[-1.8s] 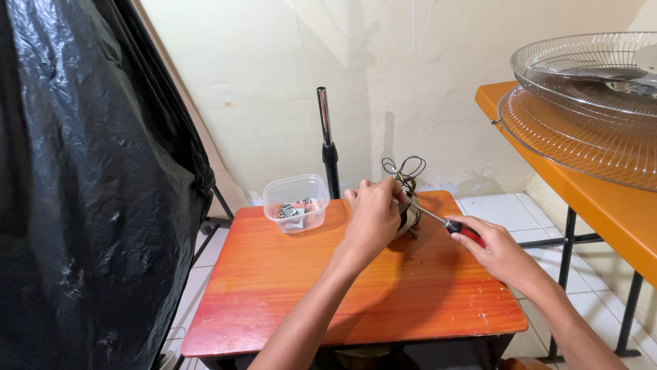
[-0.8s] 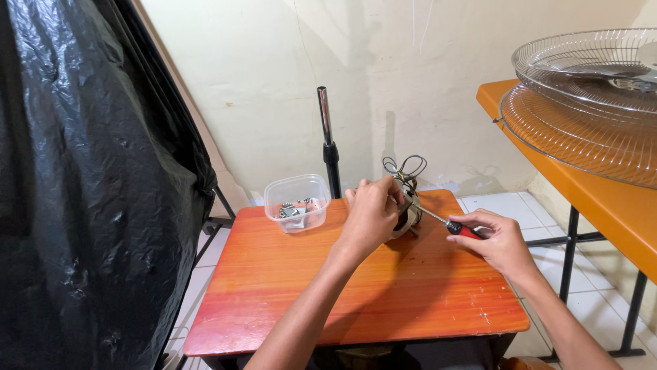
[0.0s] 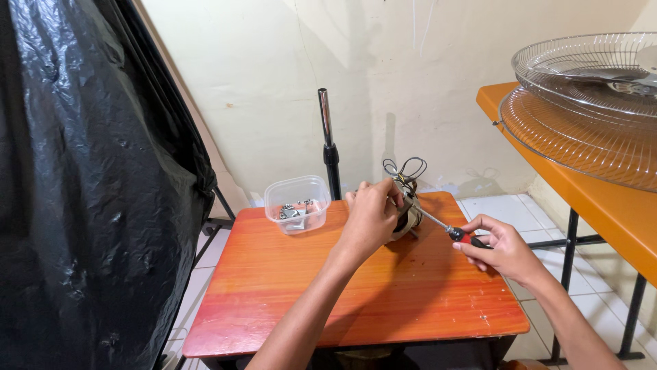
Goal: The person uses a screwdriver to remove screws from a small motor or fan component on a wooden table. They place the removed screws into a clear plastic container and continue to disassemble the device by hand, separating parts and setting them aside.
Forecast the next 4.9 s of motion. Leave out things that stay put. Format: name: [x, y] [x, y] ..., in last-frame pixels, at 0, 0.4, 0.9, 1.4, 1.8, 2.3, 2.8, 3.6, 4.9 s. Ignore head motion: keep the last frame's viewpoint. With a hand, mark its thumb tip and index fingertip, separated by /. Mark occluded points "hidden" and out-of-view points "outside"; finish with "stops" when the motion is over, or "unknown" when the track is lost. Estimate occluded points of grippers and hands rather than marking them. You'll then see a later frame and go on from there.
right hand: [459, 248]/[459, 237] [466, 249]/[468, 225] [470, 235]/[460, 236] [483, 241]/[472, 225] [474, 247]/[484, 234] [478, 252]/[483, 236] [480, 237]/[470, 240] [472, 245]/[471, 251] [471, 248]/[483, 238]

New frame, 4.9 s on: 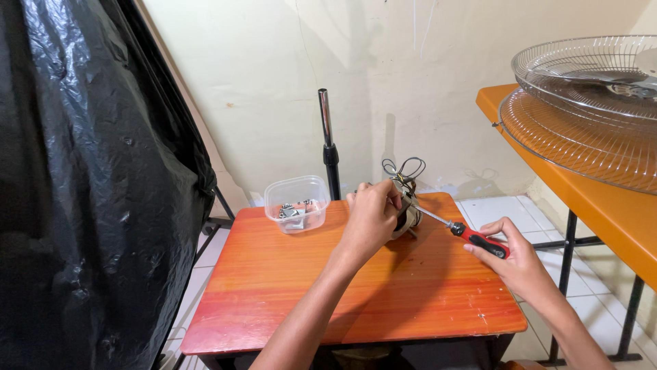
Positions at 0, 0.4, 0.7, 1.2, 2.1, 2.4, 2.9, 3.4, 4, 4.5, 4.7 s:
left hand: [383, 205]/[395, 207] [383, 203]/[395, 207] [385, 204]/[395, 208] [387, 202]/[393, 195] [392, 209]/[397, 199] stops
right hand: [471, 248]/[483, 237] [472, 243]/[468, 251] [463, 251]/[460, 248] [462, 253]/[467, 243] [462, 247]/[479, 238] [466, 247]/[469, 234] [453, 257]/[470, 239] [462, 240]/[455, 238] [458, 249]/[464, 243] stops

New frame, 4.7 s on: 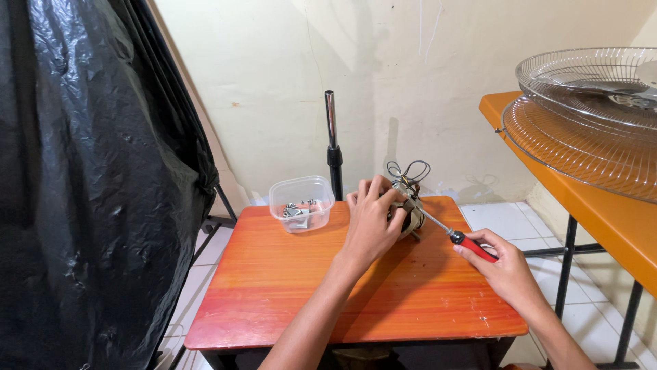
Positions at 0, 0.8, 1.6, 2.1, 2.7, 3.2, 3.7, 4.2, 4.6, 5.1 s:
right hand: [460, 250]/[464, 245] [458, 250]/[461, 247] [462, 247]/[457, 246] [459, 253]/[467, 245] [453, 259]/[456, 243] [462, 247]/[455, 247] [457, 256]/[462, 241] [460, 250]/[454, 248] [458, 241]/[452, 254] [458, 252]/[464, 244]

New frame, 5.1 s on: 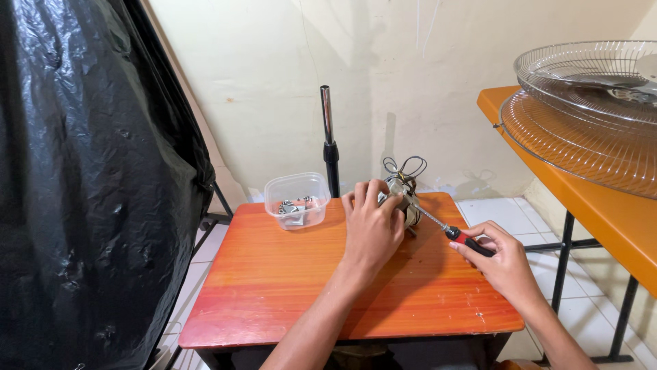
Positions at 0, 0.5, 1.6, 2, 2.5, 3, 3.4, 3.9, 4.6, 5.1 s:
red and black screwdriver: [450, 231] [448, 227] [440, 224] [445, 221] [425, 226] [424, 230] [423, 232] [417, 236] [424, 233] [422, 233]
metal fan motor with wires: [396, 208] [394, 204] [386, 200] [380, 206] [380, 221] stops
left hand: [396, 210]/[400, 198] [396, 206]/[400, 192] [393, 223]/[384, 177] [384, 221]/[364, 186] [383, 237]/[360, 202] [383, 234]/[366, 200] stops
right hand: [457, 248]/[463, 241] [457, 239]/[456, 241] [448, 239]/[451, 231] [450, 236]/[458, 225] [430, 240]/[441, 224] [430, 244]/[440, 227] [434, 248]/[440, 230] [429, 250]/[435, 237] [436, 249]/[441, 233] [437, 249]/[439, 237]

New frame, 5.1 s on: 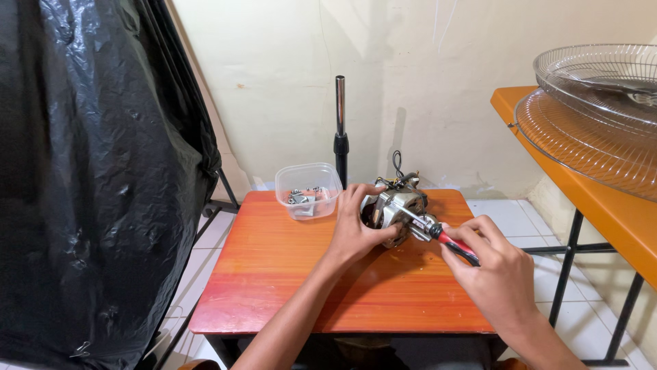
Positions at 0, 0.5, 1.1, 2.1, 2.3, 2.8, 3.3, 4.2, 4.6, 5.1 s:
left hand: [397, 228]/[381, 194] [396, 228]/[382, 191] [399, 227]/[371, 192] [401, 227]/[372, 195] [401, 225]/[374, 191] [397, 226]/[374, 201] [397, 224]/[376, 198] [396, 225]/[376, 189] [397, 223]/[374, 197] [399, 226]/[368, 188]
right hand: [448, 247]/[452, 235] [441, 246]/[444, 237] [435, 245]/[447, 231] [435, 249]/[446, 229] [434, 250]/[441, 233] [431, 243]/[444, 231] [441, 237]/[441, 236] [430, 242]/[434, 223] [436, 236]/[437, 219] [435, 244]/[439, 235]

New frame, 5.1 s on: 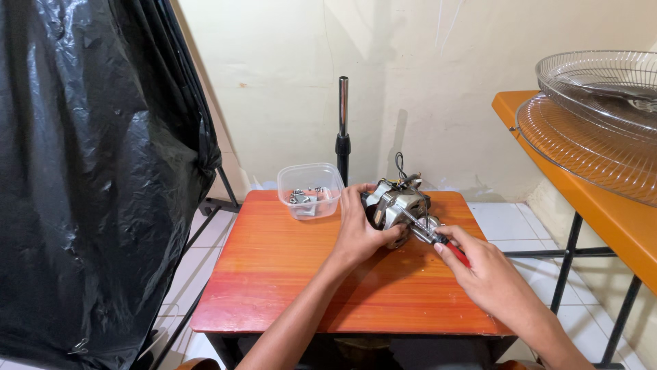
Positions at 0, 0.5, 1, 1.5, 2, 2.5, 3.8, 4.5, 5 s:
red and black screwdriver: [436, 237] [458, 226] [417, 187] [418, 176] [420, 178] [433, 178] [459, 204] [458, 216] [469, 212]
metal fan motor with wires: [396, 212] [397, 211] [391, 215] [390, 217] [388, 214] [388, 208] [414, 210] [404, 201] [415, 212]
left hand: [402, 227]/[370, 188] [404, 231]/[376, 183] [363, 189]/[364, 186] [380, 248]/[363, 192] [392, 238]/[371, 185] [369, 230]/[366, 190] [397, 225]/[409, 193] [388, 221]/[395, 188] [397, 231]/[420, 195]
right hand: [437, 246]/[441, 237] [464, 223]/[445, 216] [421, 182]/[407, 179] [424, 162]/[409, 163] [426, 166]/[412, 165] [433, 172]/[423, 169] [438, 225]/[457, 179] [441, 223]/[445, 222] [449, 221]/[453, 209]

